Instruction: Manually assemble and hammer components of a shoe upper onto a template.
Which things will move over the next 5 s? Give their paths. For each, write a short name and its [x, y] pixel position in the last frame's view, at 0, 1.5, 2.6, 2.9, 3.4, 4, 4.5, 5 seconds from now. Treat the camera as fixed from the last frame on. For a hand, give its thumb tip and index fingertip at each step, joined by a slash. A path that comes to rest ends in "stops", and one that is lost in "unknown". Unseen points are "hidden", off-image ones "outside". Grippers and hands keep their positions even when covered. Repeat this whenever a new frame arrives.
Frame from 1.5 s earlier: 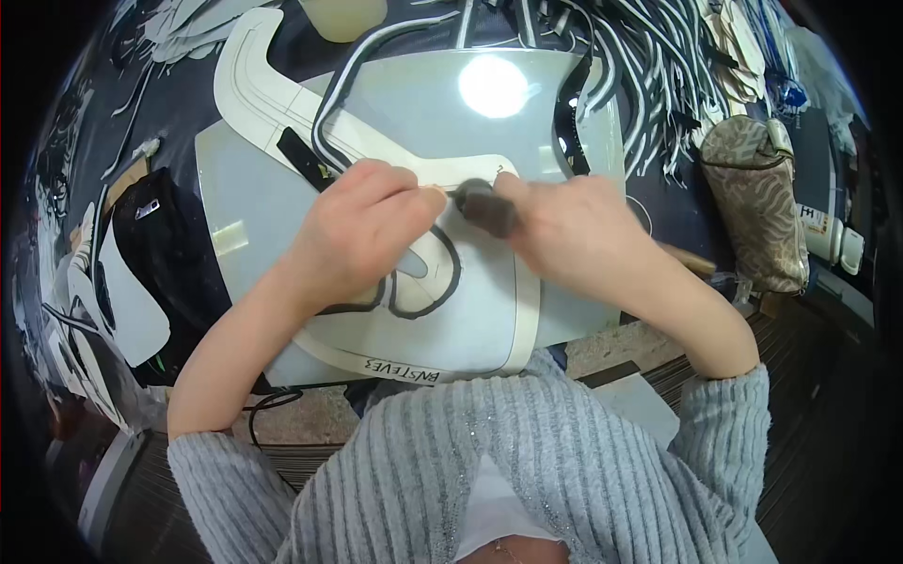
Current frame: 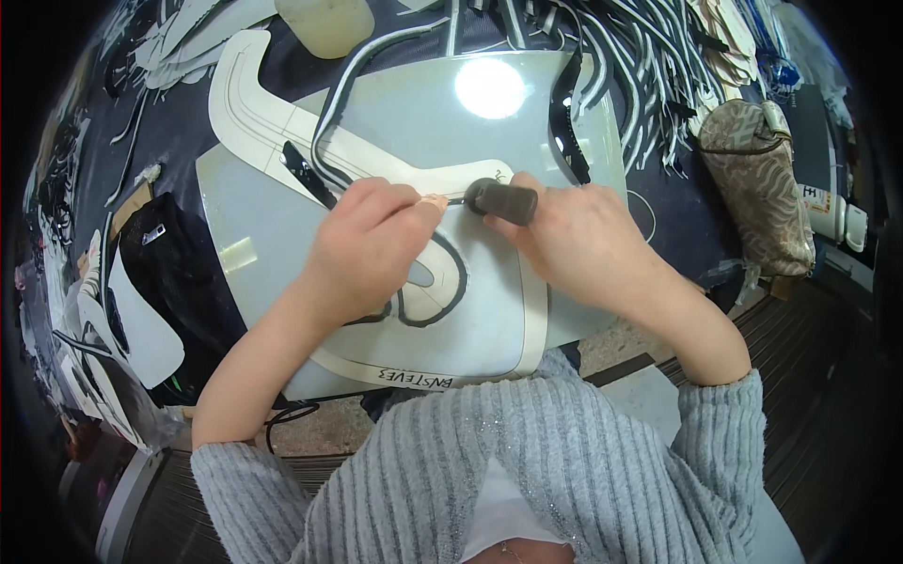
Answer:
wooden-handled cobbler's hammer: [504, 202] [478, 192] [442, 201] [471, 155] [459, 184] [494, 153] [443, 291] [429, 294]
cream and gray shoe upper with black trim: [463, 268] [444, 266] [440, 270] [430, 256] [435, 256] [432, 250] [411, 235] [415, 240]
left hand: [421, 222]/[438, 204] [395, 230]/[406, 210] [387, 229]/[393, 217] [381, 194]/[408, 161] [366, 218]/[386, 202] [384, 196]/[402, 155] [398, 192]/[402, 138] [393, 196]/[423, 161]
right hand: [499, 224]/[534, 212] [472, 220]/[506, 204] [435, 221]/[476, 200] [455, 186]/[494, 176] [455, 210]/[492, 202] [460, 201]/[479, 186] [473, 290]/[472, 275] [459, 287]/[465, 277]

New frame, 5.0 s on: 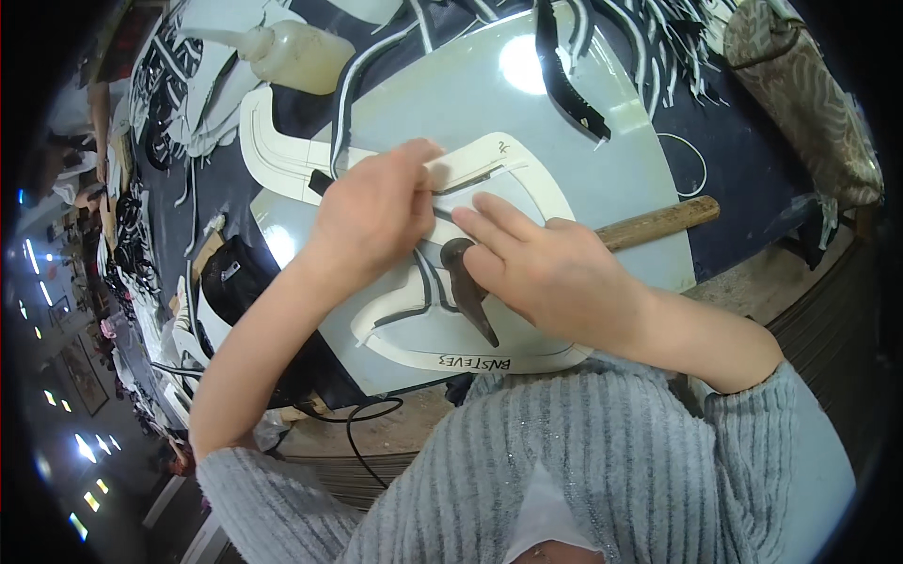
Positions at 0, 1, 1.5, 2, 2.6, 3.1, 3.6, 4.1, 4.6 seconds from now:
wooden-handled cobbler's hammer: [467, 282] [503, 249] [516, 259] stops
cream and gray shoe upper with black trim: [444, 233] [453, 221] [485, 234] [520, 161] [522, 160] [552, 161] [479, 222] [523, 158] [521, 157]
left hand: [419, 196]/[433, 159] [421, 227]/[412, 141] [467, 188]/[486, 137] [470, 179]/[451, 117] [467, 180]/[472, 120] [482, 193]/[525, 117] [430, 167]/[394, 105] [452, 176]/[457, 111] [464, 185]/[443, 126]
right hand: [497, 270]/[500, 259] [535, 226]/[523, 216] [546, 235]/[543, 224] [546, 240]/[541, 230] [546, 237]/[547, 229] [550, 238]/[554, 232] [545, 237]/[542, 229] [544, 235]/[544, 228] [544, 236]/[549, 231]

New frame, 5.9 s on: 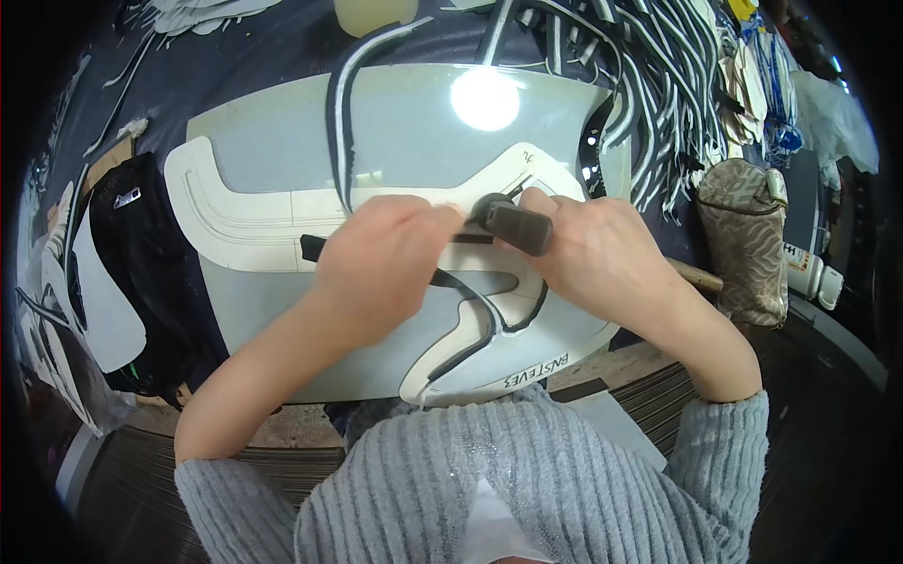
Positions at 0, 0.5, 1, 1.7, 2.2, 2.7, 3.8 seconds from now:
wooden-handled cobbler's hammer: [515, 224] [506, 227] [508, 224] [496, 230] [496, 216] [530, 203] [485, 264]
cream and gray shoe upper with black trim: [480, 261] [512, 286] [495, 268] [487, 265] [481, 262] [480, 256] [422, 253]
left hand: [442, 249]/[446, 229] [442, 257]/[452, 257] [428, 262]/[440, 250] [403, 241]/[420, 221] [410, 258]/[422, 241] [399, 238]/[417, 200] [411, 219]/[437, 175]
right hand: [513, 240]/[545, 227] [510, 249]/[536, 226] [509, 243]/[532, 222] [494, 247]/[523, 228] [474, 246]/[508, 220] [495, 233]/[523, 216] [492, 280]/[524, 261]

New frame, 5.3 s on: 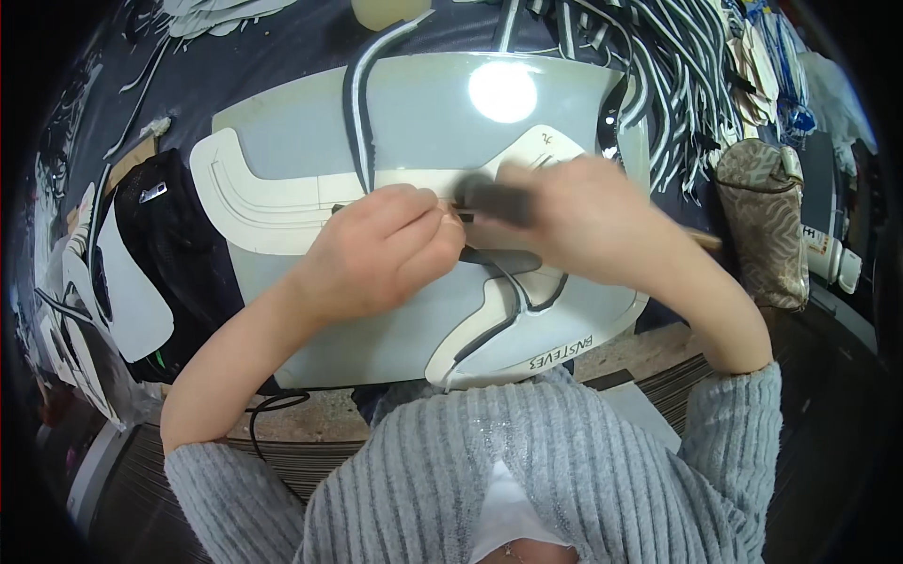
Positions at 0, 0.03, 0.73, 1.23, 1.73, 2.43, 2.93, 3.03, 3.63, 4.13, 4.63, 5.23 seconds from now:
wooden-handled cobbler's hammer: [498, 200] [496, 207] [502, 112] [439, 161] [465, 408] [573, 316] [531, 280] [538, 277] [495, 299] [510, 304] [483, 296] [455, 299]
cream and gray shoe upper with black trim: [494, 243] [496, 243] [503, 216] [427, 293] [351, 394] [438, 331] [383, 290] [399, 286] [403, 290] [399, 298] [426, 266] [399, 286]
left hand: [435, 237]/[447, 227] [435, 237]/[448, 228] [521, 356]/[563, 325] [372, 426]/[379, 420] [187, 442]/[188, 389] [420, 279]/[411, 242] [453, 312]/[459, 290] [457, 323]/[468, 304] [461, 335]/[471, 321] [442, 342]/[451, 326] [428, 322]/[430, 314] [425, 330]/[430, 322]
right hand: [498, 214]/[529, 199] [497, 219]/[526, 204] [498, 128]/[507, 110] [434, 208]/[448, 183] [417, 461]/[437, 422] [558, 332]/[558, 312] [524, 305]/[541, 284] [526, 304]/[544, 283] [506, 316]/[535, 297] [500, 326]/[529, 304] [505, 323]/[506, 297] [461, 323]/[489, 296]

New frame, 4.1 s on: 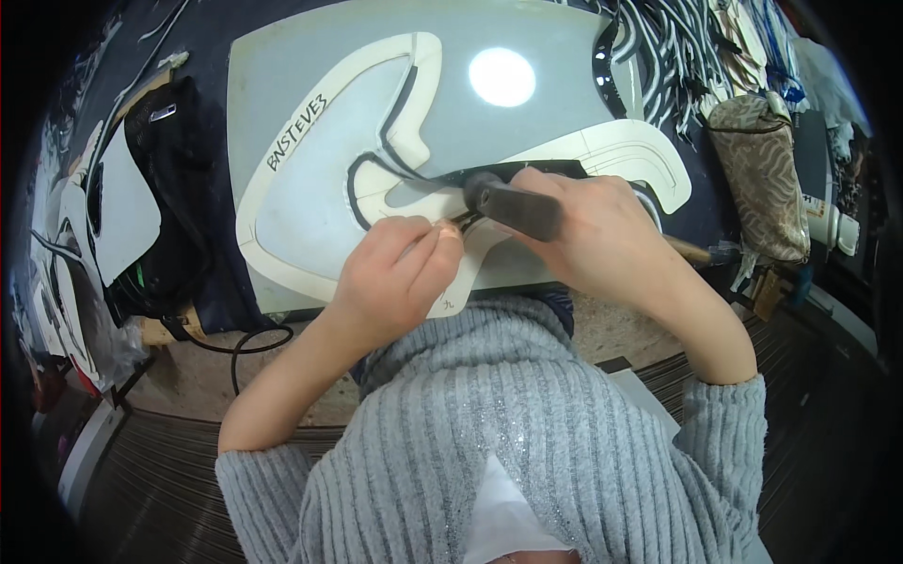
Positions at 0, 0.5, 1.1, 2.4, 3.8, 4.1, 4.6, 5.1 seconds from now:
wooden-handled cobbler's hammer: [514, 206] [484, 212] [456, 207] [492, 227] [449, 238] [449, 240] [567, 275] [544, 177]
cream and gray shoe upper with black trim: [398, 200] [428, 173] [399, 183] [394, 191] [386, 203] [381, 202] [316, 267] [361, 193]
left hand: [440, 255]/[451, 230] [426, 236]/[429, 220] [423, 241]/[429, 223] [407, 247]/[412, 220] [367, 230]/[352, 193] [335, 72]/[303, 37] [140, 261]/[148, 218] [236, 238]/[181, 228]
right hand: [503, 228]/[533, 209] [508, 242]/[509, 215] [461, 231]/[491, 209] [491, 247]/[510, 228] [459, 256]/[478, 239] [451, 257]/[472, 243] [515, 295]/[529, 273] [513, 205]/[513, 187]

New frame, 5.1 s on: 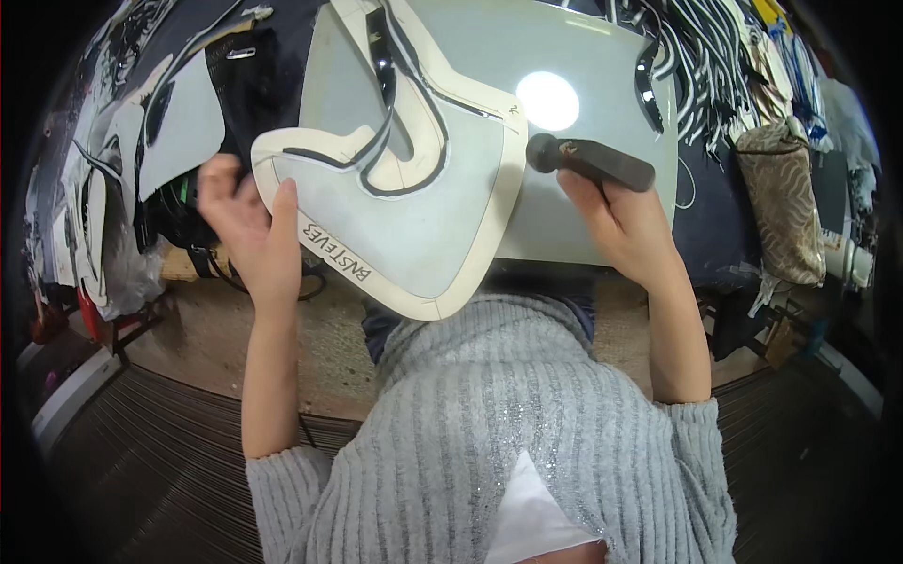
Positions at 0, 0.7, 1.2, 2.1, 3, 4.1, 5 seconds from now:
wooden-handled cobbler's hammer: [587, 161] [529, 123] [503, 136] [510, 150] [545, 138] [530, 159] [563, 168]
cream and gray shoe upper with black trim: [416, 162] [460, 130] [464, 161] [464, 163] [462, 148] [465, 169] [467, 177]
left hand: [289, 181]/[237, 160] [467, 207]/[461, 132] [490, 207]/[493, 171] [492, 204]/[490, 174] [472, 202]/[473, 162] [471, 215]/[478, 196] [461, 228]/[468, 201]
right hand: [558, 180]/[558, 168] [518, 141]/[542, 142] [508, 147]/[533, 139] [513, 159]/[541, 145] [528, 158]/[536, 157] [524, 183]/[551, 166] [520, 204]/[546, 192]

